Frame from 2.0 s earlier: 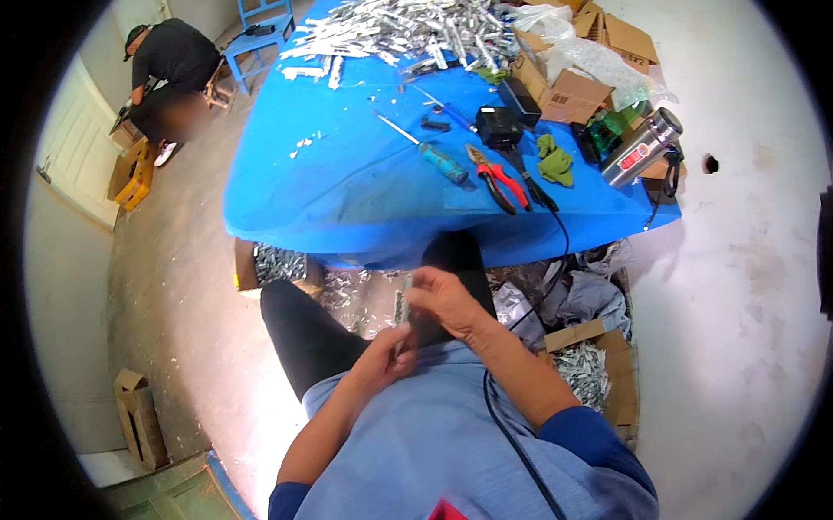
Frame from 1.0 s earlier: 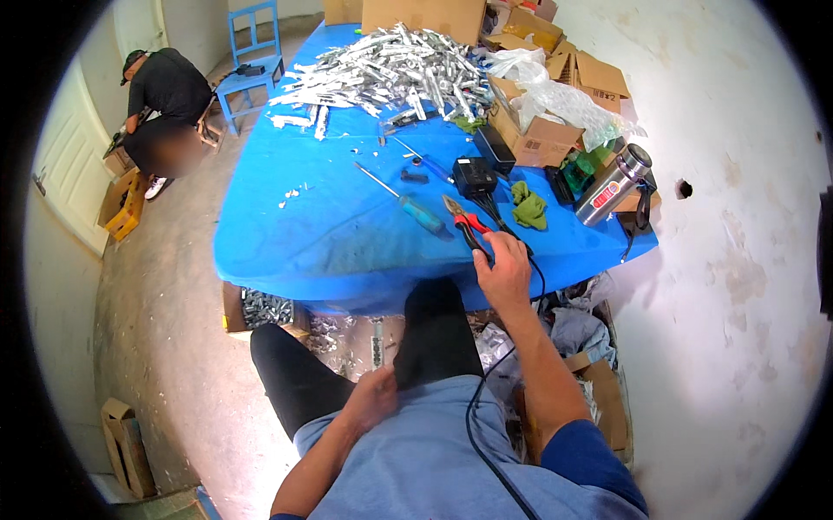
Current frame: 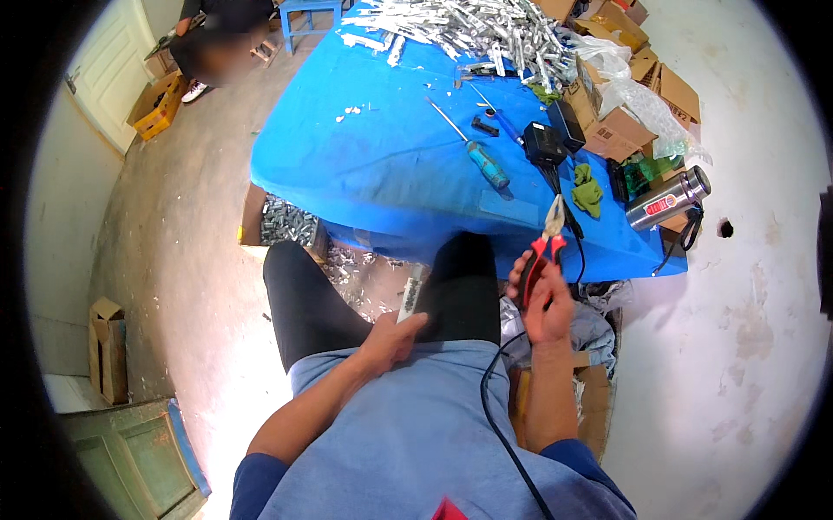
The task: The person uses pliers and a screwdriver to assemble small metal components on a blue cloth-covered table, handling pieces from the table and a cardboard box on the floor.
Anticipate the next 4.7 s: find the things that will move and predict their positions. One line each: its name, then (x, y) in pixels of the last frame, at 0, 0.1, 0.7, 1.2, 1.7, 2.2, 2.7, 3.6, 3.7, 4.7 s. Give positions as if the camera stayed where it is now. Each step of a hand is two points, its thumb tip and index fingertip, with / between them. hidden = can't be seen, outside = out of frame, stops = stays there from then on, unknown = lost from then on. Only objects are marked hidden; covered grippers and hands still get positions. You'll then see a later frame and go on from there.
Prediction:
red and black pliers: (547, 247) (528, 264) (485, 279) (465, 279) (541, 209) (533, 189) (536, 196) stops
left hand: (424, 317)/(408, 331) (428, 318)/(412, 330) (422, 319)/(413, 324) (419, 318)/(412, 321) (418, 318)/(409, 322) (415, 317)/(407, 318) (427, 323)/(420, 320) (433, 320)/(429, 322) (433, 318)/(427, 324) (427, 309)/(422, 321)
right hand: (554, 265)/(530, 252) (529, 288)/(511, 268) (492, 314)/(469, 282) (460, 320)/(456, 283) (524, 233)/(538, 231) (528, 207)/(551, 201) (431, 298)/(429, 297) (431, 289)/(420, 294) (431, 290)/(420, 293) (437, 283)/(439, 259)

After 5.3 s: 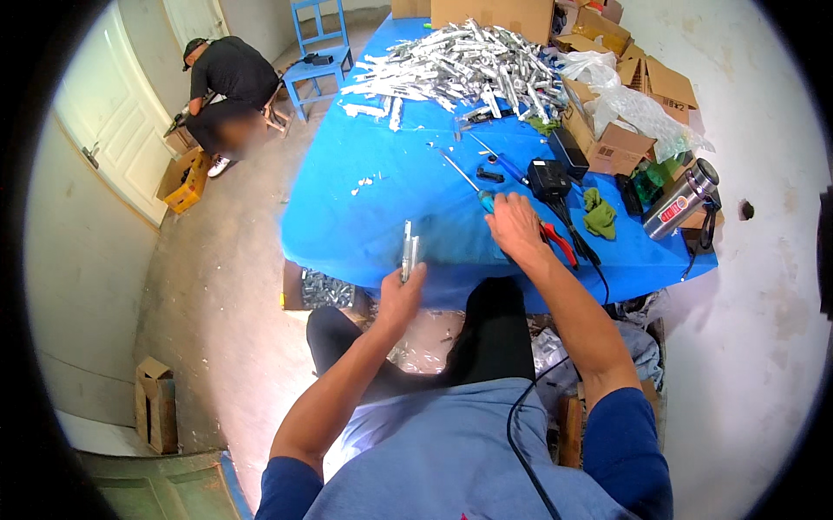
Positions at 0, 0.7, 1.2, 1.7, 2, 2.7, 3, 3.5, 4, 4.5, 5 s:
teal-handled screwdriver: (482, 194) (441, 205) (431, 197) (436, 204) (440, 190) (505, 289) (509, 296) (505, 294) (506, 283) (496, 276) (496, 280)
slim silver metal component: (410, 255) (435, 260) (439, 261) (432, 262) (432, 250) (427, 259) (427, 259) (431, 257) (431, 253) (466, 261) (458, 269)
left hand: (421, 268)/(422, 286) (444, 275)/(433, 286) (456, 278)/(446, 293) (444, 276)/(435, 287) (442, 261)/(438, 278) (437, 270)/(426, 276) (438, 271)/(425, 275) (439, 269)/(424, 276) (436, 269)/(424, 272) (470, 279)/(455, 281) (467, 281)/(456, 286)
right hand: (489, 215)/(499, 204) (433, 222)/(455, 217) (437, 227)/(435, 216) (436, 229)/(442, 219) (442, 216)/(446, 205) (526, 309)/(521, 286) (529, 317)/(523, 296) (527, 316)/(516, 296) (527, 301)/(515, 283) (511, 295)/(503, 277) (515, 288)/(506, 274)

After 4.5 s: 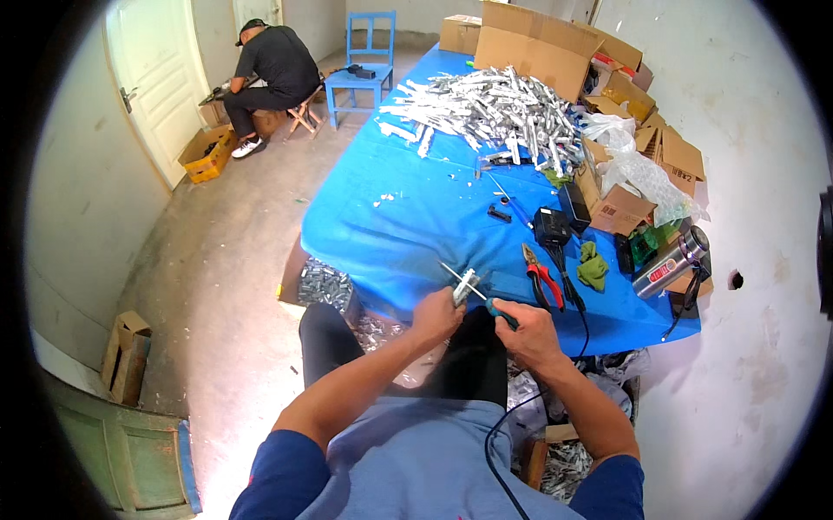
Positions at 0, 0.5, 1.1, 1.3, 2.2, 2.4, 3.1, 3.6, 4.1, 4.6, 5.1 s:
teal-handled screwdriver: (489, 302) (488, 306) (471, 304) (464, 301) (488, 248) (484, 238) (498, 312) (490, 312) (494, 296) (485, 298) (486, 300)
slim silver metal component: (463, 287) (455, 292) (443, 286) (441, 280) (435, 278) (432, 278) (423, 274) (421, 272) stops
left hand: (464, 304)/(451, 303) (461, 304)/(450, 308) (448, 295)/(443, 307) (446, 290)/(440, 302) (439, 282)/(433, 301) (433, 281)/(430, 302) (430, 282)/(424, 299) (428, 284)/(424, 298) (430, 281)/(423, 295) stops
right hand: (499, 321)/(495, 304) (504, 316)/(499, 303) (483, 317)/(479, 301) (472, 316)/(469, 301) (489, 266)/(494, 248) (487, 253)/(490, 235) (512, 324)/(512, 308) (504, 328)/(500, 313) (509, 306)/(503, 297) (498, 308)/(494, 296) (499, 312)/(496, 299)

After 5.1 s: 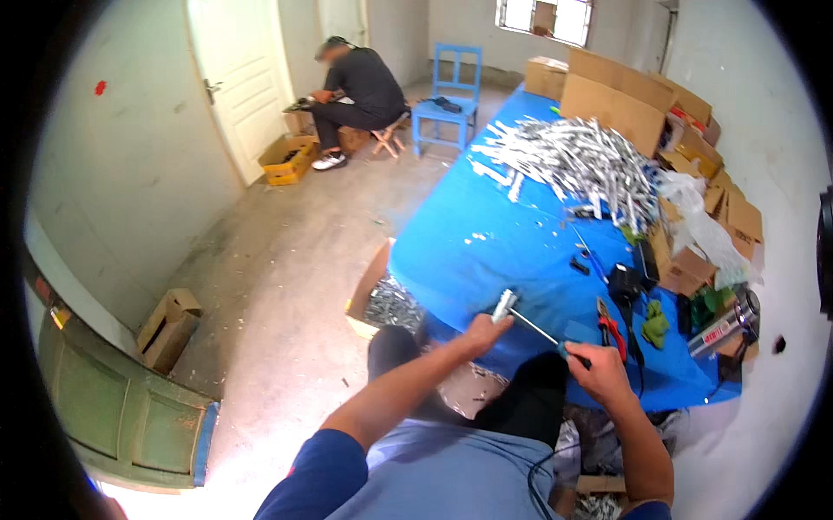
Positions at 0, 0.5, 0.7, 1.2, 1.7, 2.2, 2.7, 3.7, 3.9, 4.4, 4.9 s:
teal-handled screwdriver: (561, 346) (562, 349) (569, 351) (566, 345) (563, 350) (563, 351) (575, 330) (567, 366) (570, 376) (548, 390) (539, 384)
slim silver metal component: (502, 307) (510, 307) (513, 306) (511, 304) (512, 304) (513, 302) (515, 309) (531, 389) (529, 397) (505, 412) (503, 410)
left hand: (512, 319)/(497, 336) (503, 303)/(495, 335) (505, 304)/(497, 334) (502, 302)/(497, 332) (501, 301)/(501, 330) (506, 302)/(500, 329) (509, 312)/(502, 334) (528, 387)/(528, 414) (529, 394)/(529, 417) (509, 420)/(501, 426) (502, 408)/(495, 426)
right hand: (571, 358)/(570, 346) (574, 360)/(574, 347) (579, 365)/(579, 351) (577, 359)/(576, 346) (573, 363)/(573, 351) (570, 366)/(572, 354) (568, 346)/(573, 337) (541, 383)/(549, 381) (543, 394)/(551, 393) (520, 407)/(524, 407) (517, 400)/(521, 404)

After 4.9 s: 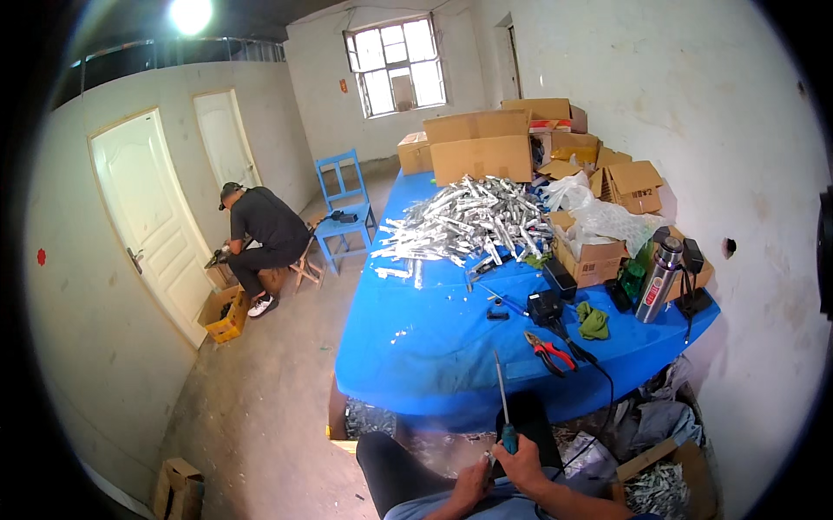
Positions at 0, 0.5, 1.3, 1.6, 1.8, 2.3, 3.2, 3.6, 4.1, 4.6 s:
teal-handled screwdriver: (508, 426) (515, 432) (503, 425) (505, 422) (500, 428) (499, 435) (511, 429) (500, 427) (490, 420) (512, 428)
left hand: (487, 459)/(493, 476) (517, 490)/(506, 472) (471, 455)/(491, 481) (476, 456)/(496, 479) (474, 456)/(492, 479) (477, 457)/(493, 478) (474, 458)/(493, 472) (468, 452)/(489, 470) (484, 453)/(500, 473) (479, 456)/(493, 476)

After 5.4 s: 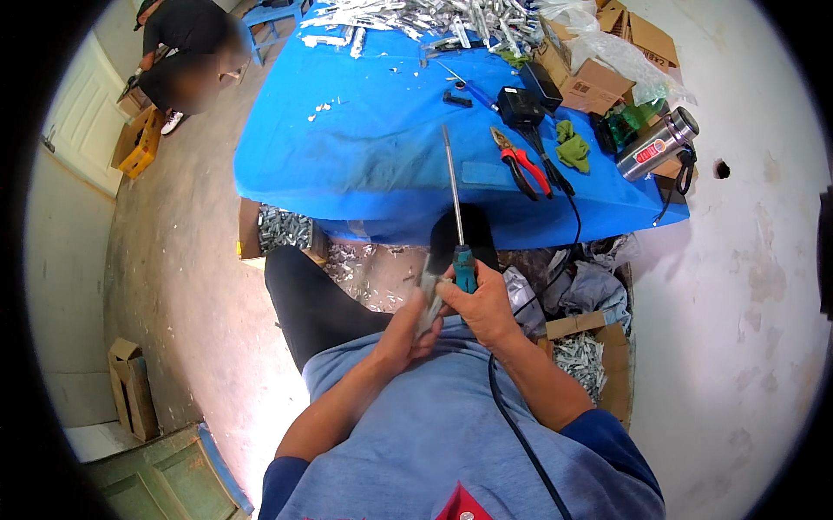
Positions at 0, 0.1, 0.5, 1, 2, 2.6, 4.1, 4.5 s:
teal-handled screwdriver: (462, 247) (464, 251) (549, 267) (636, 330) (467, 222) (468, 223) (479, 261) (474, 253)
slim silver metal component: (429, 299) (428, 297) (400, 292) (413, 292) (421, 280) (422, 278) (410, 221) (395, 186)
left hand: (415, 289)/(441, 315) (412, 285)/(438, 312) (388, 279)/(408, 320) (395, 281)/(416, 326) (392, 280)/(416, 319) (391, 281)/(413, 317) (400, 231)/(407, 265) (383, 182)/(400, 211)
right hand: (442, 287)/(447, 280) (442, 289)/(450, 279) (512, 286)/(515, 277) (615, 336)/(627, 333) (440, 254)/(445, 245) (440, 253)/(446, 247) (483, 287)/(484, 262) (484, 281)/(488, 251)

